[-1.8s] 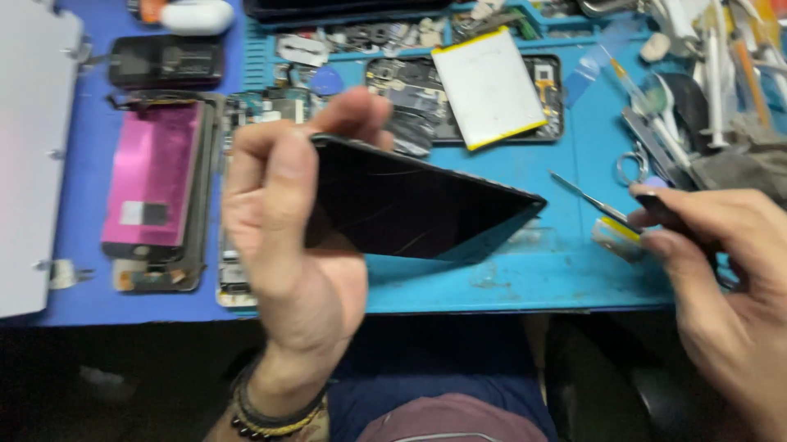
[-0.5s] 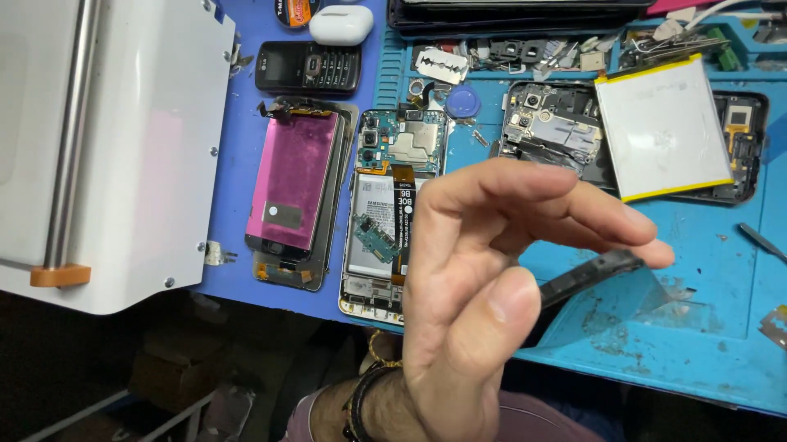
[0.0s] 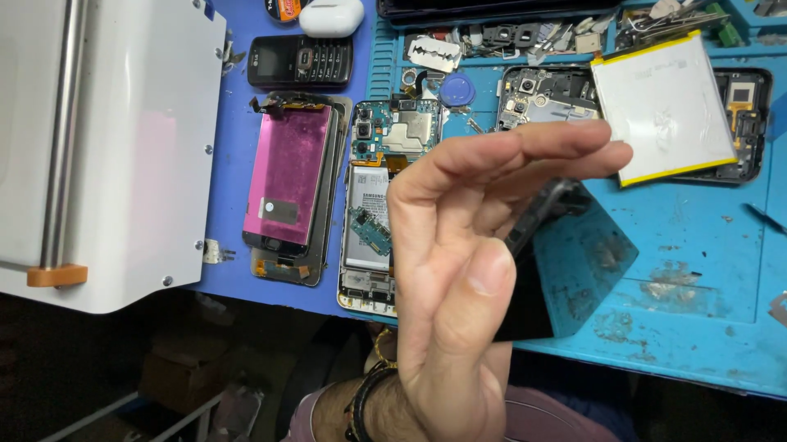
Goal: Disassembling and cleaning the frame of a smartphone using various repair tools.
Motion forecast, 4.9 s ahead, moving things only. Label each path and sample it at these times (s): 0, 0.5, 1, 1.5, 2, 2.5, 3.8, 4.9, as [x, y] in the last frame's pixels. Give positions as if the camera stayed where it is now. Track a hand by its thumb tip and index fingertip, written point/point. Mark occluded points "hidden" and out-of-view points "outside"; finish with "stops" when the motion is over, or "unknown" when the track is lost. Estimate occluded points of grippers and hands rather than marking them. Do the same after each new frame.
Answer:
black smartphone with cracked screen: [559, 264] [656, 247] [717, 226] [726, 205] [746, 238] outside outside outside
razor blade with yellow tape: [780, 279] [728, 265] [682, 252] [639, 240] [651, 255] hidden hidden [671, 280]
left hand: [502, 260]/[509, 139] [608, 263]/[606, 159] [692, 237]/[658, 140] [705, 213]/[639, 142] [752, 249]/[725, 143] outside outside/[743, 188] [771, 259]/[775, 195]

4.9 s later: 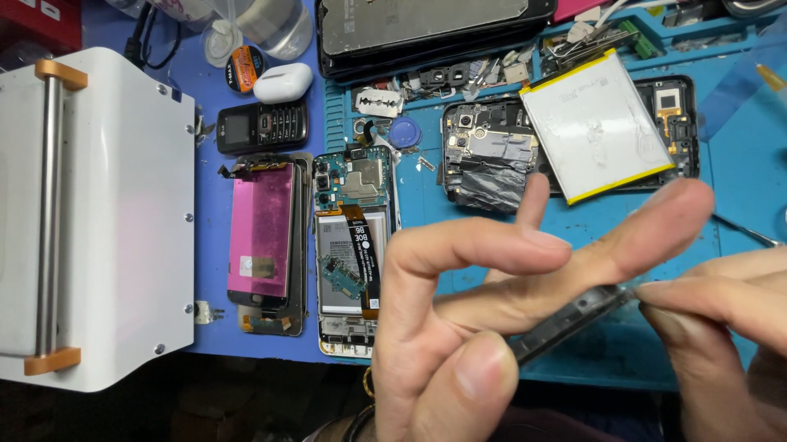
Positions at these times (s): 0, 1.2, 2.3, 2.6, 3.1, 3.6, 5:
black smartphone with cracked screen: [566, 327] [544, 395] [550, 389] [560, 407] [580, 398] [557, 389] [619, 382]
razor blade with yellow tape: [632, 292] [608, 305] [618, 305] [633, 310] [650, 300] [613, 315] hidden
left hand: [504, 346]/[557, 266] [508, 397]/[558, 367] [517, 401]/[567, 367] [529, 415]/[580, 374] [532, 414]/[557, 360] [499, 411]/[524, 373] [568, 411]/[616, 345]
right hand: [639, 300]/[653, 301] [631, 304]/[660, 306] [647, 304]/[650, 300] [674, 314]/[672, 312] [722, 321]/[704, 313] [636, 318]/[662, 319] [711, 289]/[710, 276]

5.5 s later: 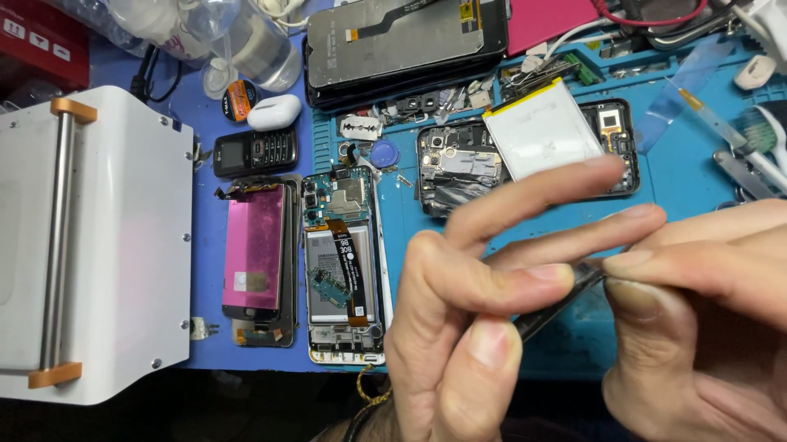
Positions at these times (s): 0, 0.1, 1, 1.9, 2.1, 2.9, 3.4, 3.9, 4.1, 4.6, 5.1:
black smartphone with cracked screen: [551, 309] [544, 309] [536, 313] [552, 314] [549, 311] [561, 311] [530, 316] [565, 314] [567, 316] [571, 318] [574, 320]
razor blade with yellow tape: hidden hidden hidden [684, 234] [685, 228] [686, 194] [756, 230] [743, 223] [742, 227] [733, 211] [727, 200]
left hand: [519, 327]/[549, 286] [514, 326]/[528, 295] [491, 332]/[510, 300] [509, 341]/[553, 297] [509, 339]/[551, 293] [504, 322]/[563, 282] [469, 314]/[502, 281] [516, 345]/[567, 289] [516, 343]/[566, 292] [518, 349]/[569, 289] [521, 344]/[578, 291]
right hand: [622, 260]/[638, 255] [616, 257]/[637, 253] [615, 262]/[632, 261] [619, 282]/[623, 248] [620, 314]/[615, 253] [646, 292]/[658, 265] [733, 246]/[694, 250] [636, 298]/[634, 247] [630, 283]/[638, 258] unknown

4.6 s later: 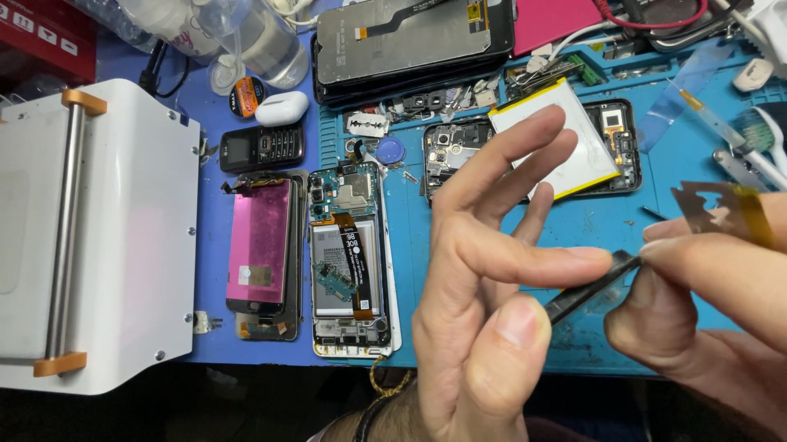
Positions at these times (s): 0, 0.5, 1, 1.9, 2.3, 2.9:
black smartphone with cracked screen: [588, 292] [589, 295] [501, 285] [486, 286] [544, 282] [533, 329]
razor blade with yellow tape: [725, 210] [718, 202] [657, 228] [612, 315] [635, 332] [679, 416]
left hand: [538, 322]/[585, 266] [539, 319]/[593, 268] [411, 267]/[445, 237] [509, 340]/[426, 196] [560, 375]/[483, 220] [513, 399]/[555, 271]

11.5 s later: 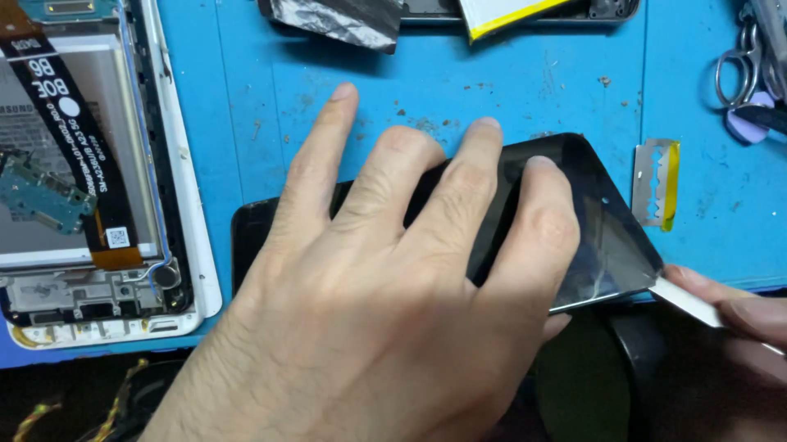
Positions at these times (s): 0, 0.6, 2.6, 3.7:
thin white pry card: hidden outside [781, 216] outside

